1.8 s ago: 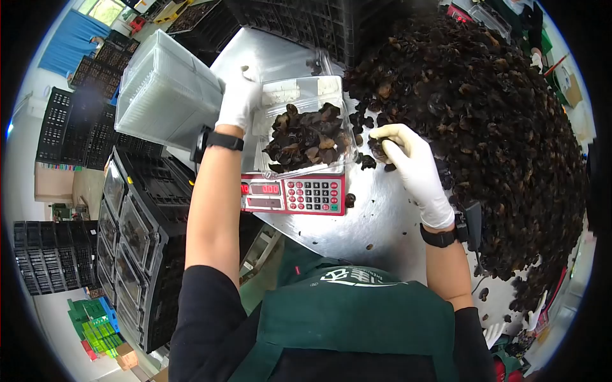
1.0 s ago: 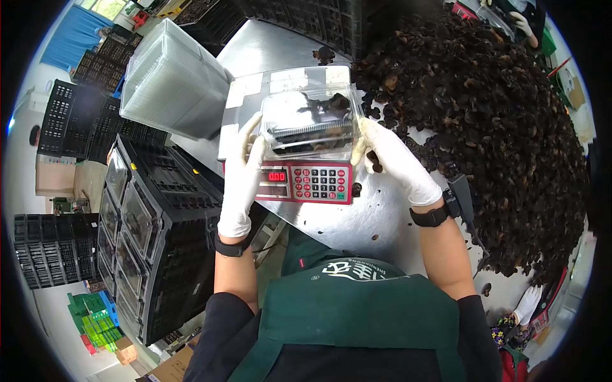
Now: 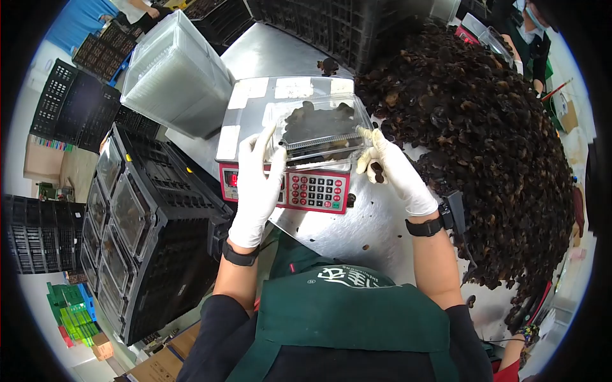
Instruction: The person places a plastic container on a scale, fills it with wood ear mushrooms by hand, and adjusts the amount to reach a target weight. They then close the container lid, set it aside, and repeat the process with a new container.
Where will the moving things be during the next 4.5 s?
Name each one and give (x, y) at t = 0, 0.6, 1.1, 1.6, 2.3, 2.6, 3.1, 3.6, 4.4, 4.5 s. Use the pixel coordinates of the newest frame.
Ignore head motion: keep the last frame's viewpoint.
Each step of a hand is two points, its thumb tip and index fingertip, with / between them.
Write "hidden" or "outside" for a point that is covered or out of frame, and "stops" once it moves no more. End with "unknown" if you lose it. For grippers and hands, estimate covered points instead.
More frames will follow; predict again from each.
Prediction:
tan wood ear mushroom piece: hidden hidden hidden (341, 145) (327, 152) (338, 158) (348, 173) (366, 181) hidden hidden
left hand: (283, 152)/(273, 123) (283, 139)/(257, 96) (309, 150)/(318, 127) (319, 157)/(324, 152) (320, 153)/(319, 148) (333, 161)/(331, 155) (342, 173)/(340, 169) (361, 181)/(360, 172) (333, 154)/(331, 152) (338, 155)/(333, 153)
right hand: (377, 128)/(356, 138) (319, 156)/(334, 152) (345, 136)/(347, 136) (360, 154)/(362, 151) (336, 151)/(334, 153) (351, 154)/(346, 159) (356, 168)/(349, 170) (375, 177)/(369, 181) (396, 204)/(389, 208) (400, 205)/(392, 209)

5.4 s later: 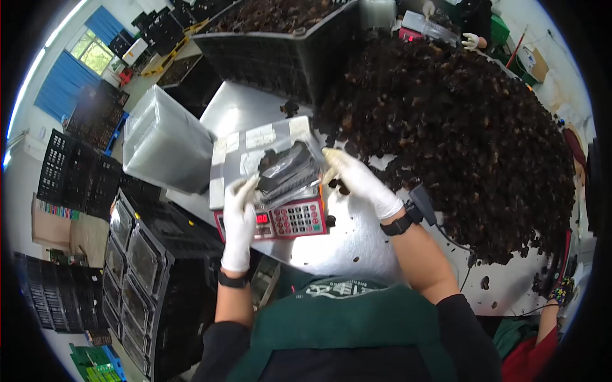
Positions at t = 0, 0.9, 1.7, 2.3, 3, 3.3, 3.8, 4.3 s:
clear plastic clamshell container: (288, 172) (393, 231) (402, 252) stops
clear plastic clamshell container: hidden hidden hidden (151, 65) (301, 167) (302, 161) (295, 164) (283, 164)
handful of wood ear mushrooms: hidden hidden hidden hidden hidden (445, 163) (426, 168) (354, 152)
left hand: (245, 200)/(252, 177) (357, 258)/(356, 229) (148, 144)/(147, 139) (166, 97)/(167, 89) (302, 203)/(302, 178) (314, 207)/(313, 177) (283, 200)/(279, 176) (275, 194)/(271, 175)
right hand: (326, 159)/(324, 155) (425, 262)/(427, 243) (446, 262)/(446, 254) (447, 251)/(448, 243) (449, 188)/(466, 163) (433, 156)/(446, 133) (426, 159)/(425, 154) (360, 130)/(344, 133)

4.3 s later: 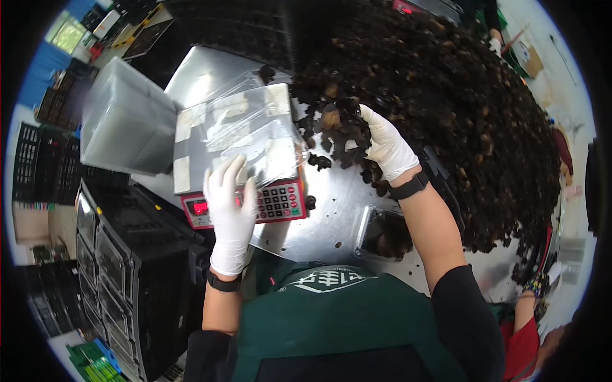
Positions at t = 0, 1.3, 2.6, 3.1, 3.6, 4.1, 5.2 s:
handful of wood ear mushrooms: (342, 129) (251, 157) (268, 154) stops
left hand: (248, 180)/(243, 158) (234, 146)/(236, 128) (227, 181)/(222, 158) (229, 176)/(226, 153) (233, 174)/(233, 151) (250, 165)/(251, 150) (245, 180)/(248, 159)
right hand: (352, 104)/(331, 107) (267, 135)/(242, 125) (435, 132)/(441, 128) (447, 120)/(456, 117) (468, 140)/(462, 145) (454, 301)/(456, 297) (483, 164)/(471, 156)

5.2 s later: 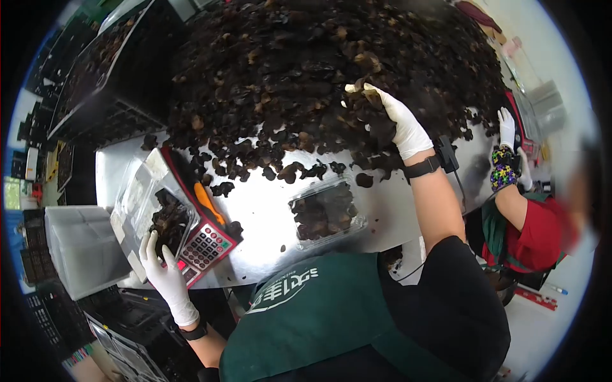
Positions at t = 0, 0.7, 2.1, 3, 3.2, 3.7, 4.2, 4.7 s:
clear plastic clamshell container: (164, 217) (164, 217) (175, 210) (158, 221) (157, 224) (166, 220) (323, 206) (330, 203)
handful of wood ear mushrooms: (368, 113) (156, 226) (156, 226) (156, 226) hidden hidden hidden hidden
left hand: (163, 249)/(153, 233) (157, 264)/(136, 251) (118, 222)/(106, 221) (120, 259)/(108, 242) (138, 284)/(125, 259) (160, 269)/(138, 252) (285, 256)/(265, 219) (299, 249)/(286, 219)
right hand: (366, 86)/(347, 88) (149, 174)/(144, 168) (187, 176)/(178, 181) (179, 181)/(167, 181) (180, 186)/(176, 179) (194, 216)/(182, 195) (368, 224)/(363, 193) (379, 213)/(374, 194)

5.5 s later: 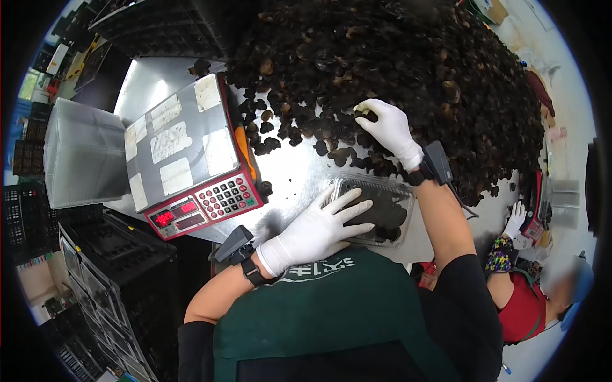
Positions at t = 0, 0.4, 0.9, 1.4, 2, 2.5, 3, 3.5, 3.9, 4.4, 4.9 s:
clear plastic clamshell container: hidden hidden hidden hidden (48, 100) (197, 141) stops
left hand: (347, 246)/(371, 225) (304, 206)/(323, 174) (60, 141)/(63, 139) (59, 151)/(59, 152) (44, 131)/(43, 129) (203, 173)/(199, 151) (203, 181)/(198, 157) stops
right hand: (360, 120)/(359, 108) (368, 117)/(366, 107) (386, 109)/(376, 106) (387, 135)/(384, 127) (456, 105)/(459, 105) (468, 106)/(464, 97) (464, 118)/(460, 108) (458, 122)/(456, 117) (449, 124)/(449, 116) (466, 132)/(460, 129) (451, 142)/(452, 141)

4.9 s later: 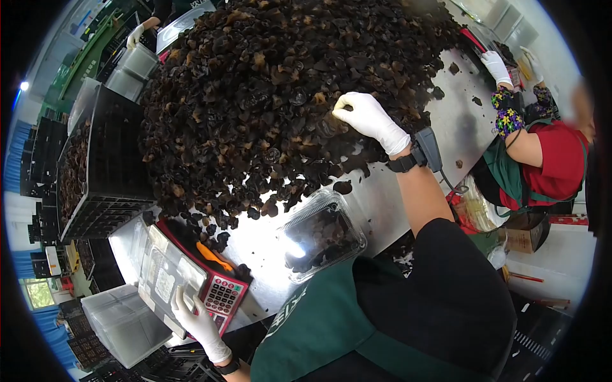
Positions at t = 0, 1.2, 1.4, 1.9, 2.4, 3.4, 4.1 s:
brown wood ear mushroom piece: hidden hidden (353, 140) (353, 140) (357, 142) (324, 124) (430, 223)
right hand: (335, 114)/(339, 110) (330, 94)/(319, 98) (381, 117)/(371, 128) (410, 169)/(410, 160) (362, 148)/(350, 134) (331, 135)/(326, 117) (434, 212)/(429, 200)

